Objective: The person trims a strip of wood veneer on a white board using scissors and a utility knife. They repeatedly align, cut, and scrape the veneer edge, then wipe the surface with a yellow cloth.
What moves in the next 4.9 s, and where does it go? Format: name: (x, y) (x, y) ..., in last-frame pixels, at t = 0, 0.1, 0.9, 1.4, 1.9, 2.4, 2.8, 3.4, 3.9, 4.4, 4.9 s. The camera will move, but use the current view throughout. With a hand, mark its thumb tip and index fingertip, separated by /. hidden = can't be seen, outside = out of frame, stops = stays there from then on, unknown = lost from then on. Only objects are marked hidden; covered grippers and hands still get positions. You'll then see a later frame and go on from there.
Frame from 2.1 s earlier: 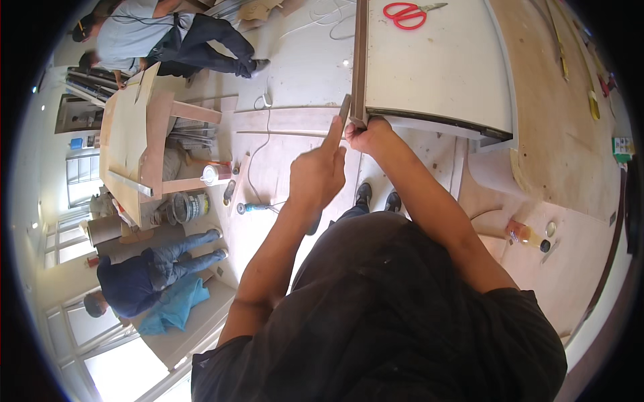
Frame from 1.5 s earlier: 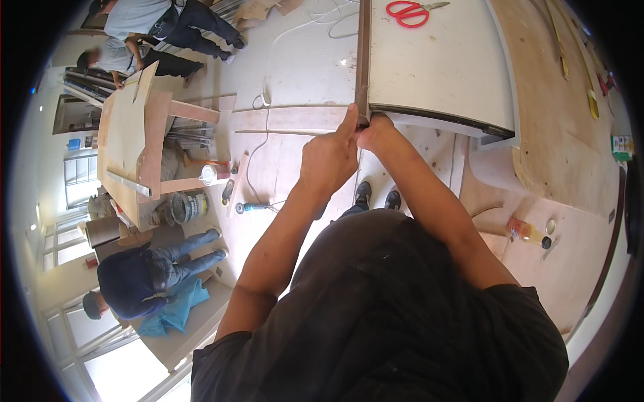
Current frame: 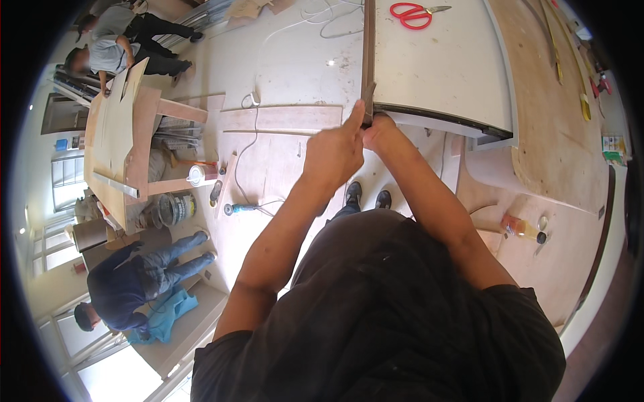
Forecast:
metal file with green and black handle: (349, 144) (347, 145) (327, 140) (325, 156) (348, 148) (344, 147) (342, 148) (314, 154) (327, 161) (335, 172) (335, 169)
left hand: (359, 137)/(359, 104) (356, 137)/(355, 104) (338, 129)/(334, 98) (335, 145)/(327, 115) (358, 147)/(357, 114) (354, 137)/(352, 103) (353, 138)/(351, 104) (323, 137)/(310, 112) (336, 146)/(325, 114) (347, 158)/(342, 125) (348, 153)/(345, 121)
right hand: (370, 110)/(360, 106) (369, 108)/(359, 104) (375, 119)/(363, 119) (362, 122)/(382, 110) (361, 107)/(379, 75) (361, 110)/(378, 77) (358, 112)/(377, 75) (354, 140)/(368, 99) (361, 148)/(359, 122) (355, 117)/(370, 84) (354, 116)/(368, 84)

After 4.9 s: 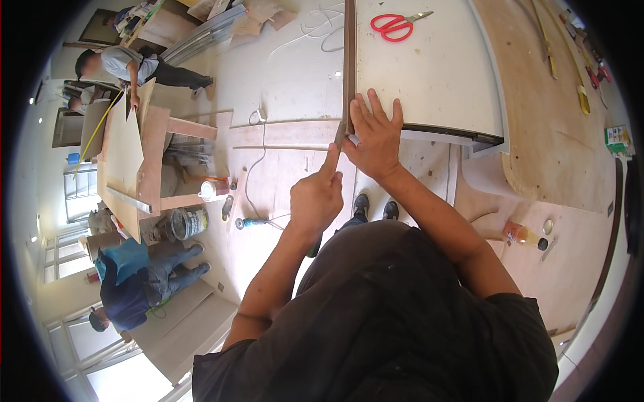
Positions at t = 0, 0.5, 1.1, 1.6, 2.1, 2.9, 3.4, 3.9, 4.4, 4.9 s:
metal file with green and black handle: (327, 187) (333, 172) (327, 180) (314, 180) (330, 186) (305, 170) (330, 191) (331, 195) (331, 196) (328, 182)
left hand: (339, 171)/(334, 141) (341, 158)/(337, 127) (339, 165)/(334, 133) (321, 166)/(310, 138) (342, 173)/(337, 143) (313, 156)/(306, 126) (334, 184)/(340, 149) (337, 183)/(334, 150) (337, 184)/(331, 146) (336, 168)/(331, 137)
right hand: (345, 134)/(355, 102) (347, 133)/(357, 101) (349, 134)/(358, 102) (343, 162)/(347, 133) (350, 138)/(360, 111) (348, 175)/(340, 161) (363, 128)/(332, 125) (351, 129)/(336, 122) (349, 128)/(334, 120) (348, 127)/(331, 120)

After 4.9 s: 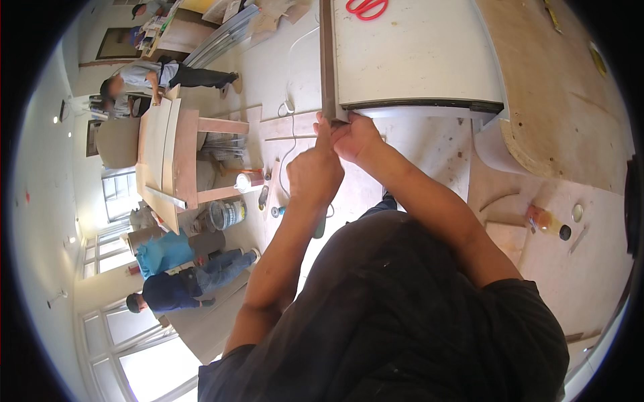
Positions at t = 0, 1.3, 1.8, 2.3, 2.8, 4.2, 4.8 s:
metal file with green and black handle: (322, 167) (327, 179) (322, 177) (322, 174) (309, 179) (269, 88) (278, 17)
left hand: (328, 153)/(321, 124) (331, 161)/(319, 130) (330, 159)/(320, 129) (328, 156)/(322, 125) (312, 165)/(300, 140) (280, 81)/(283, 63) (287, 14)/outside
right hand: (345, 112)/(327, 107) (347, 112)/(328, 108) (344, 111)/(327, 107) (346, 110)/(327, 107) (356, 115)/(333, 121) (339, 125)/(342, 111) (333, 64)/(331, 63)

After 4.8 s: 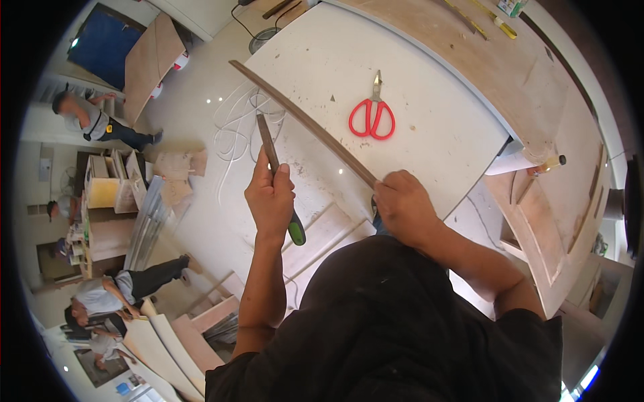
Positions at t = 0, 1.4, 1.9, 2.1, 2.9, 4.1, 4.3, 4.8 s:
metal file with green and black handle: (279, 179) (351, 50) (359, 37) stops
red-handled scissors: (373, 109) (373, 109) (373, 109) (373, 109) (424, 119) (457, 57) stops
small crumpled yellow cloth: hidden hidden hidden hidden (321, 23) (322, 80) (343, 98) (332, 91)
left hand: (285, 169)/(268, 144) (350, 54)/(372, 52) (313, 2)/outside (297, 3)/outside (318, 27)/(318, 27) (309, 81)/(318, 81) (330, 100)/(338, 100) (320, 92)/(324, 91)
right hand: (384, 200)/(382, 201) (371, 186)/(378, 181) (389, 155)/(402, 161) (386, 150)/(397, 151) (412, 118)/(430, 118) (381, 166)/(383, 176) (390, 167)/(389, 164) (388, 170)/(391, 162)

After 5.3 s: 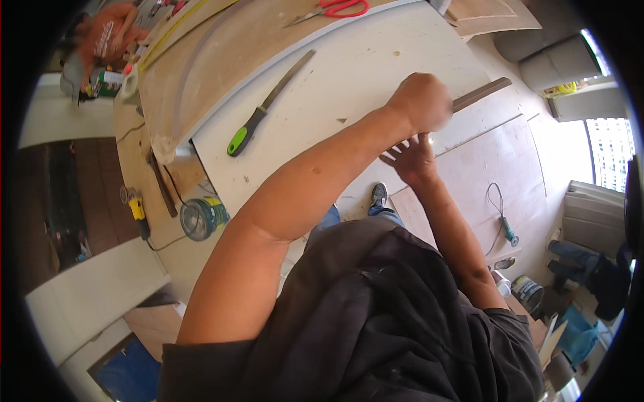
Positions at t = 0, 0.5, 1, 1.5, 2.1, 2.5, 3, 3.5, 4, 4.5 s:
small crumpled yellow cloth: (271, 180) (212, 202) (279, 191) (352, 153) (263, 210) (228, 184) (272, 217) (356, 179) (489, 110) (488, 103)
left hand: (432, 116)/(428, 115) (211, 217)/(212, 213) (263, 212)/(268, 205) (334, 172)/(344, 172) (250, 218)/(262, 217) (228, 194)/(229, 181) (257, 229)/(266, 228) (337, 189)/(349, 186) (472, 118)/(478, 120) (473, 108)/(480, 108)
right hand: (428, 129)/(398, 124) (443, 132)/(452, 137) (393, 157)/(437, 137) (403, 112)/(434, 110) (407, 109)/(438, 112) (347, 163)/(401, 140) (411, 161)/(414, 134) (524, 114)/(517, 108) (514, 100)/(507, 92) (506, 96)/(494, 91)

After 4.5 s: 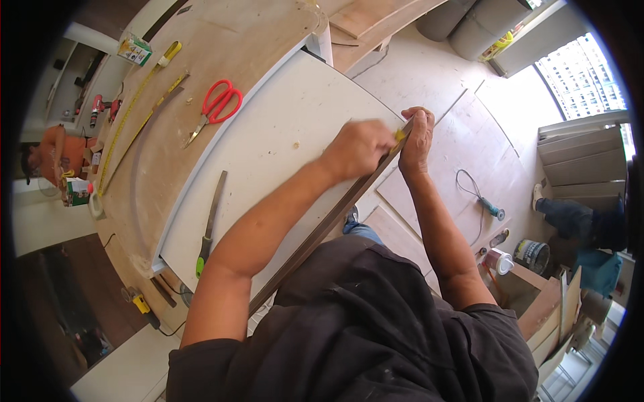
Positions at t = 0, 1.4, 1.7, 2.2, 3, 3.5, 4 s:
metal file with green and black handle: (209, 226) (204, 210) (193, 217) (272, 220) (425, 142) (380, 17) (381, 17)
red-handled scissors: (215, 109) (215, 109) (215, 109) (215, 109) (215, 109) (215, 109) (214, 122)
small crumpled yellow cloth: (399, 136) (137, 158) (137, 158) (137, 158) (137, 158) (137, 158) hidden
left hand: (383, 151)/(391, 146) (202, 226)/(196, 218) (196, 229)/(193, 224) (284, 236)/(276, 230) (424, 134)/(412, 144) (380, 39)/(374, 38) (219, 114)/(220, 124)
right hand: (423, 113)/(411, 111) (400, 127)/(394, 121) (380, 105)/(379, 118) (386, 107)/(375, 117) (372, 89)/(364, 101) (377, 22)/(377, 62) (362, 12)/(369, 36)

